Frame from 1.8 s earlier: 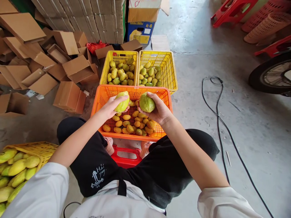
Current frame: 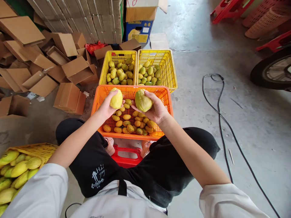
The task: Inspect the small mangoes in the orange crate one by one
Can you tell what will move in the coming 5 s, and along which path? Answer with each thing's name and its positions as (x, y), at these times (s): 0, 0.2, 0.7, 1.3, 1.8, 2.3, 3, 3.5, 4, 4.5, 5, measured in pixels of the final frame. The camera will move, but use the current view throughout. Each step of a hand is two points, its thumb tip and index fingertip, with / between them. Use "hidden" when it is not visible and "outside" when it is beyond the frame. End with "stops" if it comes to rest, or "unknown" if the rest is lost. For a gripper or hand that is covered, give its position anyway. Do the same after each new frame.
yellow mango: (116, 99) (117, 99) (115, 95) (121, 96) (119, 95) (117, 94) (121, 99) (120, 94) (122, 98) (121, 95) (121, 95)
green mango: (143, 101) (144, 101) (144, 96) (148, 95) (147, 98) (151, 92) (148, 96) (152, 93) (146, 95) (147, 97) (149, 93)
left hand: (119, 85)/(120, 90) (117, 83)/(120, 90) (115, 80)/(120, 87) (117, 85)/(123, 87) (120, 84)/(122, 87) (111, 82)/(119, 83) (125, 89)/(126, 91) (115, 84)/(121, 84) (119, 84)/(124, 88) stops
right hand: (142, 89)/(141, 93) (144, 87)/(142, 93) (148, 86)/(144, 89) (157, 82)/(148, 88) (148, 84)/(145, 90) (161, 80)/(151, 83) (154, 84)/(148, 89) (159, 80)/(147, 86) (155, 84)/(147, 87) (152, 82)/(145, 88) (157, 82)/(149, 85)

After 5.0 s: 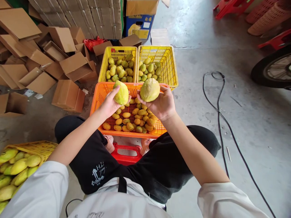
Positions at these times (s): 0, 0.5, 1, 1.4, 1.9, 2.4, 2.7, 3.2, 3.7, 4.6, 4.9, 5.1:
green mango: (150, 90) (154, 91) (150, 89) (151, 93) (147, 94) (147, 97) (146, 97) (151, 89) (146, 96) (145, 96) (146, 93) (150, 92)
left hand: (119, 83)/(123, 85) (118, 80)/(122, 81) (110, 77)/(119, 79) (118, 80)/(121, 82) (123, 85)/(122, 87) (123, 85)/(124, 86) (127, 90)/(124, 90) (121, 83)/(123, 84) (121, 83)/(121, 88) (125, 85)/(124, 89) (117, 80)/(121, 83) (123, 84)/(122, 84)
right hand: (158, 79)/(150, 82) (157, 77)/(151, 82) (159, 81)/(151, 81) (156, 81)/(148, 81) (154, 82)/(149, 87) (148, 83)/(144, 90) (144, 85)/(144, 91) (156, 79)/(149, 83) (146, 85)/(146, 88) (142, 89)/(144, 89) (152, 81)/(145, 86) (155, 79)/(148, 83)

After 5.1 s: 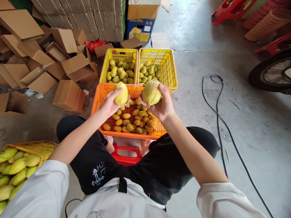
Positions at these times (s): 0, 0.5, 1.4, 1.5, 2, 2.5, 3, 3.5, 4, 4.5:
green mango: (151, 93) (151, 94) (152, 96) (152, 94) (155, 92) (156, 93) (156, 92) (152, 94) (151, 94) (145, 99)
left hand: (125, 85)/(124, 85) (127, 87)/(126, 88) (119, 84)/(119, 88) (116, 83)/(118, 86) (120, 86)/(117, 89) (122, 85)/(120, 89) (122, 85)/(120, 87) (119, 82)/(121, 87) (125, 87)/(121, 88) (122, 84)/(123, 90)
right hand: (157, 81)/(150, 84) (156, 83)/(151, 86) (155, 82)/(153, 88) (158, 82)/(154, 87) (160, 79)/(156, 84) (162, 82)/(160, 87) (158, 81)/(156, 85) (155, 82)/(155, 86) (156, 81)/(152, 86) (146, 88)/(146, 92)

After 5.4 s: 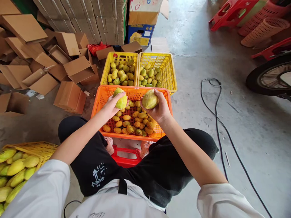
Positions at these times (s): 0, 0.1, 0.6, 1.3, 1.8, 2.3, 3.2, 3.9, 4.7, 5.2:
green mango: (150, 99) (149, 98) (151, 96) (147, 98) (148, 100) (147, 98) (148, 99) (150, 100) (154, 96) (152, 93)
left hand: (125, 92)/(123, 93) (123, 88)/(123, 92) (120, 82)/(124, 85) (117, 86)/(121, 88) (125, 89)/(122, 91) (120, 89)/(121, 93) (121, 88)/(120, 92) (125, 90)/(123, 93) (118, 85)/(117, 86) (114, 84)/(119, 87)
right hand: (154, 87)/(151, 93) (155, 88)/(151, 91) (154, 85)/(152, 89) (152, 86)/(149, 91) (149, 86)/(149, 92) (152, 88)/(149, 92) (152, 87)/(149, 92) (150, 86)/(149, 92) (158, 84)/(153, 89) (163, 81)/(151, 86)

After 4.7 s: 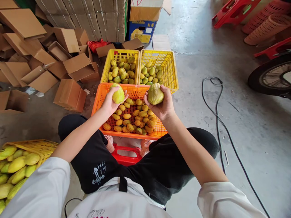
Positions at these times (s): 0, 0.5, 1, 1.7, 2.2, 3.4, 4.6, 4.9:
yellow mango: (118, 94) (119, 94) (121, 93) (120, 92) (117, 94) (121, 94) (121, 92) (124, 90)
green mango: (155, 94) (153, 91) (157, 90) (157, 88) (153, 96) (151, 94) (148, 93) (150, 90)
left hand: (118, 82)/(117, 83) (115, 81)/(120, 84) (120, 78)/(122, 83) (117, 80)/(120, 83) (120, 83)/(116, 86) (126, 84)/(126, 87) (116, 80)/(121, 83) (119, 80)/(122, 80)
right hand: (160, 81)/(154, 87) (165, 79)/(152, 83) (164, 77)/(154, 84) (166, 77)/(155, 82) (155, 81)/(153, 89) (155, 80)/(149, 88) (153, 85)/(151, 85) (154, 83)/(150, 84)

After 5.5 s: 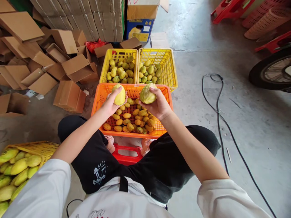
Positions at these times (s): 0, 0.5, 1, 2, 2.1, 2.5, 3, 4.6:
green mango: (148, 94) (149, 90) (150, 94) (149, 96) (148, 96) (147, 90) (148, 97) (121, 57)
left hand: (120, 82)/(121, 86) (118, 81)/(121, 83) (124, 84)/(121, 87) (120, 85)/(117, 86) (121, 86)/(117, 87) (118, 82)/(118, 87) (120, 90)/(114, 92) unknown
right hand: (148, 84)/(148, 88) (154, 82)/(150, 84) (148, 84)/(147, 87) (149, 83)/(149, 88) (149, 83)/(149, 88) (151, 82)/(148, 84) (145, 87)/(149, 90) (139, 60)/(136, 62)

